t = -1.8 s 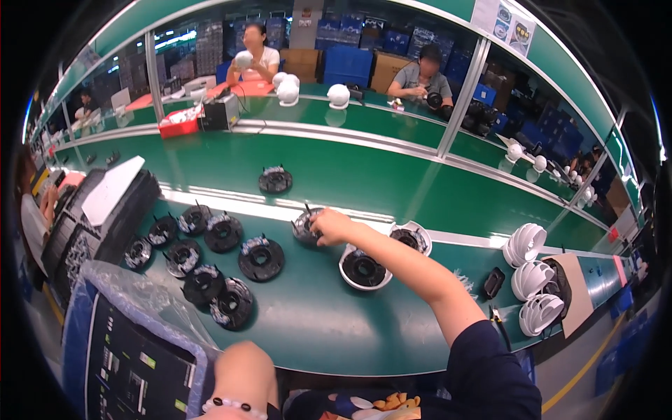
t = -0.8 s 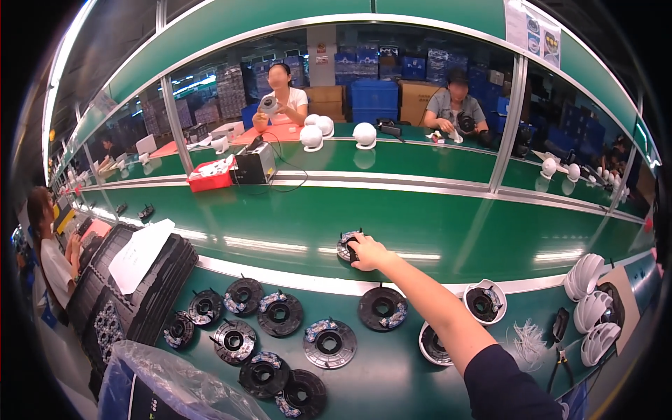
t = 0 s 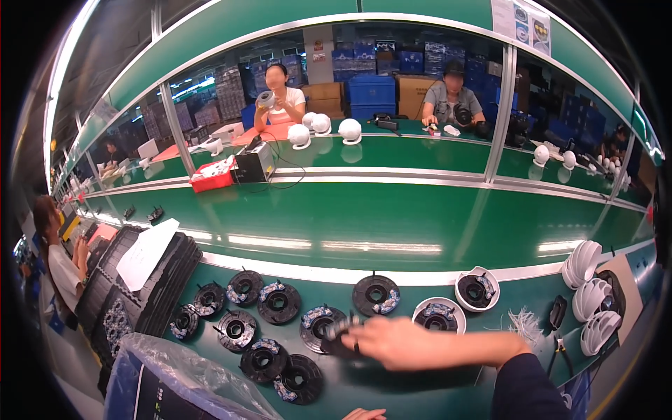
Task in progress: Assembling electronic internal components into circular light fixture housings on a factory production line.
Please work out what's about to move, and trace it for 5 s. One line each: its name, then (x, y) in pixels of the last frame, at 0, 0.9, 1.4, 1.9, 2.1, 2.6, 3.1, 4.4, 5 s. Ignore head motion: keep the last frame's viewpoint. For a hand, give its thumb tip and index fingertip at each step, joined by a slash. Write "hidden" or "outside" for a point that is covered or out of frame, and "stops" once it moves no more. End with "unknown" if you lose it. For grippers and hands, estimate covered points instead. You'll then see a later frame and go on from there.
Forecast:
black round plate with circuit board: (344, 339) (376, 380) (387, 355) hidden hidden hidden hidden (370, 349) (370, 349)
stack of white ring housings: hidden hidden hidden hidden hidden outside outside (618, 317) (565, 276)
left hand: (367, 417)/(382, 412) (364, 413)/(380, 407) (365, 412)/(380, 407) (413, 415)/(428, 414) (416, 418)/(429, 416) (397, 408)/(408, 406) (397, 410)/(408, 406) (419, 416)/(434, 412) (422, 417)/(440, 412)
right hand: (376, 349)/(348, 335) (373, 400)/(362, 377) (379, 382)/(369, 358) (512, 378)/(525, 355) (608, 344)/(619, 330) outside outside (626, 328)/(628, 319) (580, 280)/(572, 277)

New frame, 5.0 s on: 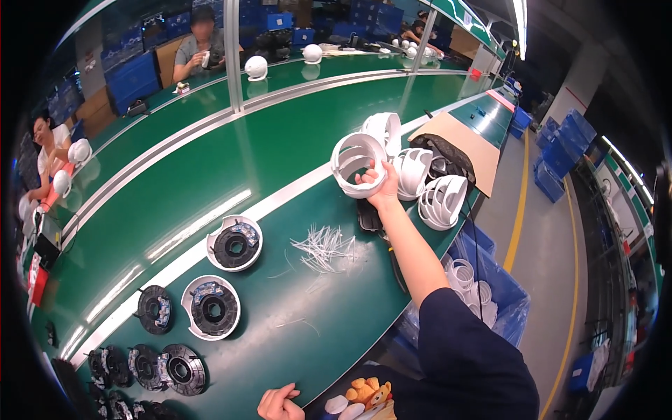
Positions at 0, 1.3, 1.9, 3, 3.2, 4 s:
stack of white ring housings: hidden hidden hidden (466, 328) (478, 320) (415, 193)
left hand: (284, 398)/(294, 386) (282, 396)/(292, 384) (270, 400)/(279, 387) (270, 399)/(278, 388) (273, 400)/(281, 390) (279, 400)/(289, 390)
right hand: (383, 160)/(371, 161) (356, 169)/(373, 171) (449, 215)/(446, 177) (450, 337)/(456, 336) (462, 325)/(471, 322) (438, 201)/(430, 195)

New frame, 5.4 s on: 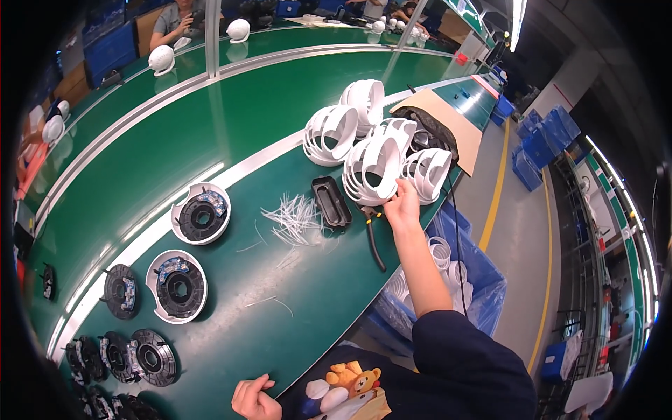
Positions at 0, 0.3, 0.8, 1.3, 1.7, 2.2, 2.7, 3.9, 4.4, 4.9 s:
black and yellow cutting pliers: (373, 220) (373, 220) (373, 220) (387, 226) (396, 240) (308, 304) (299, 298) stops
left hand: (257, 389)/(266, 378) (259, 389)/(267, 377) (258, 388)/(268, 378) (258, 388)/(269, 379) (258, 388)/(269, 378) (257, 390)/(265, 378) (253, 388)/(263, 376) (253, 390)/(261, 375) (251, 389)/(259, 375) (237, 388)/(244, 374)
right hand: (396, 179)/(396, 174) (399, 178)/(402, 172) (365, 248)/(387, 211) (393, 244)/(396, 219) (414, 257)/(399, 229) (341, 311)/(307, 289) (346, 256)/(338, 239) (344, 189)/(355, 141) (370, 187)/(389, 151) (408, 224)/(438, 202)

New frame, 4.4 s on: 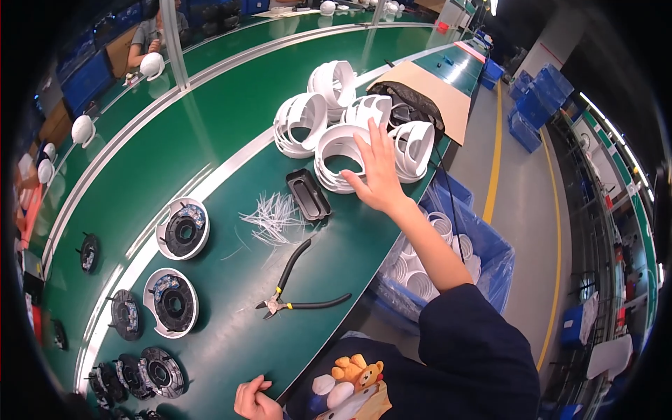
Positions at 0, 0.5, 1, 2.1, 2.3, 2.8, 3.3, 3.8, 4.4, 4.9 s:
stack of white ring housings: hidden (462, 246) (462, 246) (471, 248) (472, 265) (455, 266) (388, 206) (388, 199) stops
black round plate with circuit board: (89, 253) (89, 253) (89, 253) (89, 253) (89, 253) (89, 253) (89, 253) (89, 253) (89, 253) (168, 171)
left hand: (255, 392)/(260, 378) (243, 392)/(247, 378) (237, 392)/(239, 379) (238, 386)/(243, 375) (241, 388)/(242, 374) (249, 389)/(253, 377) (254, 391)/(259, 377) (255, 391)/(261, 377) (187, 384)/(187, 365) (157, 171)/(141, 174)
right hand: (342, 174)/(356, 134) (391, 207)/(418, 180) (446, 272)/(453, 265) (455, 254)/(465, 248) (461, 269)/(472, 261) (467, 273)/(463, 256) (411, 208)/(406, 199) (417, 210)/(430, 203) (329, 270)/(327, 274) (330, 261)/(332, 269)

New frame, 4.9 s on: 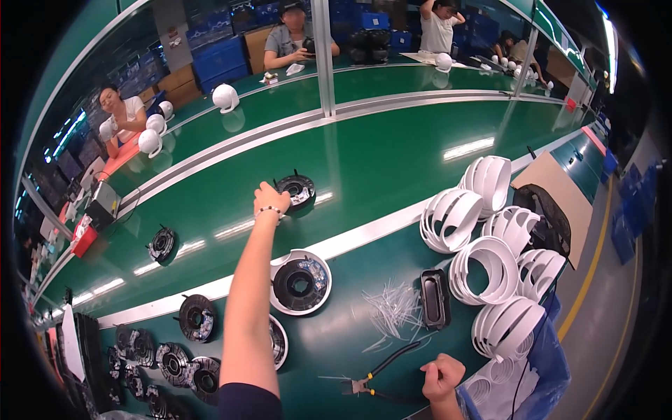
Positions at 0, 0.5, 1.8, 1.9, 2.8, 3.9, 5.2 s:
black round plate with circuit board: (295, 193) (278, 183) (243, 326) stops
black round plate with circuit board: (162, 245) (162, 245) (198, 228) (202, 228) (187, 258) (220, 353) (222, 383)
single white ring housing: hidden hidden hidden hidden hidden (499, 371) (387, 377)
left hand: (285, 194)/(266, 188) (270, 184)/(265, 180) (190, 217)/(174, 213) (194, 216)/(175, 210) (182, 263)/(182, 250) (214, 359)/(214, 337) (238, 376)/(234, 345)
right hand: (428, 363)/(426, 370) (428, 361)/(426, 369) (434, 352)/(433, 362) (436, 351)/(435, 362) (428, 389)/(426, 391) (534, 343)/(535, 334) (386, 405)/(390, 346)

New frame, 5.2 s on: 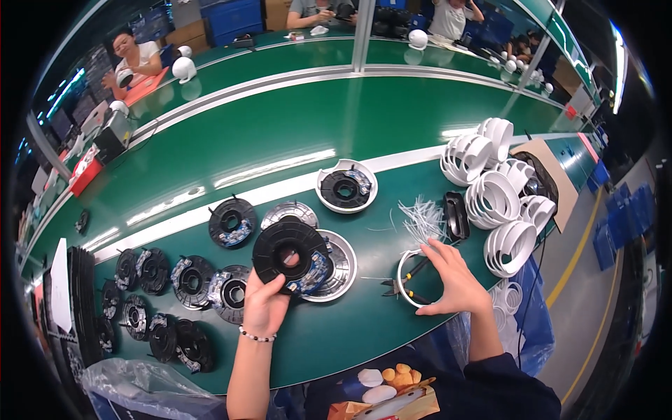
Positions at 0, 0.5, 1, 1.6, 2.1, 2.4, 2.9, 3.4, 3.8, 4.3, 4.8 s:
black round plate with circuit board: (292, 258) (274, 256) (288, 274) (289, 295) (290, 291) (289, 297) (288, 296) (287, 297) (287, 297) (287, 304) (296, 292)
single white ring housing: (422, 278) (311, 258) (309, 268) (298, 296) (300, 290) (297, 294) (300, 293) (305, 294) (295, 297) (293, 305) (299, 293)
left hand: (283, 276)/(278, 245) (286, 276)/(248, 247) (251, 302)/(293, 262) (238, 285)/(274, 258) (251, 298)/(279, 272) (236, 290)/(276, 271) (235, 282)/(273, 267) (239, 286)/(271, 271) (235, 284)/(271, 268) (224, 296)/(279, 273) (244, 273)/(294, 263)
right hand: (420, 311)/(426, 245) (314, 298)/(342, 217) (309, 318)/(334, 221) (310, 339)/(304, 264) (304, 343)/(310, 255) (306, 349)/(305, 265) (313, 342)/(313, 250) (319, 346)/(314, 251) (306, 344)/(299, 268) (307, 346)/(294, 274) (310, 337)/(295, 264)

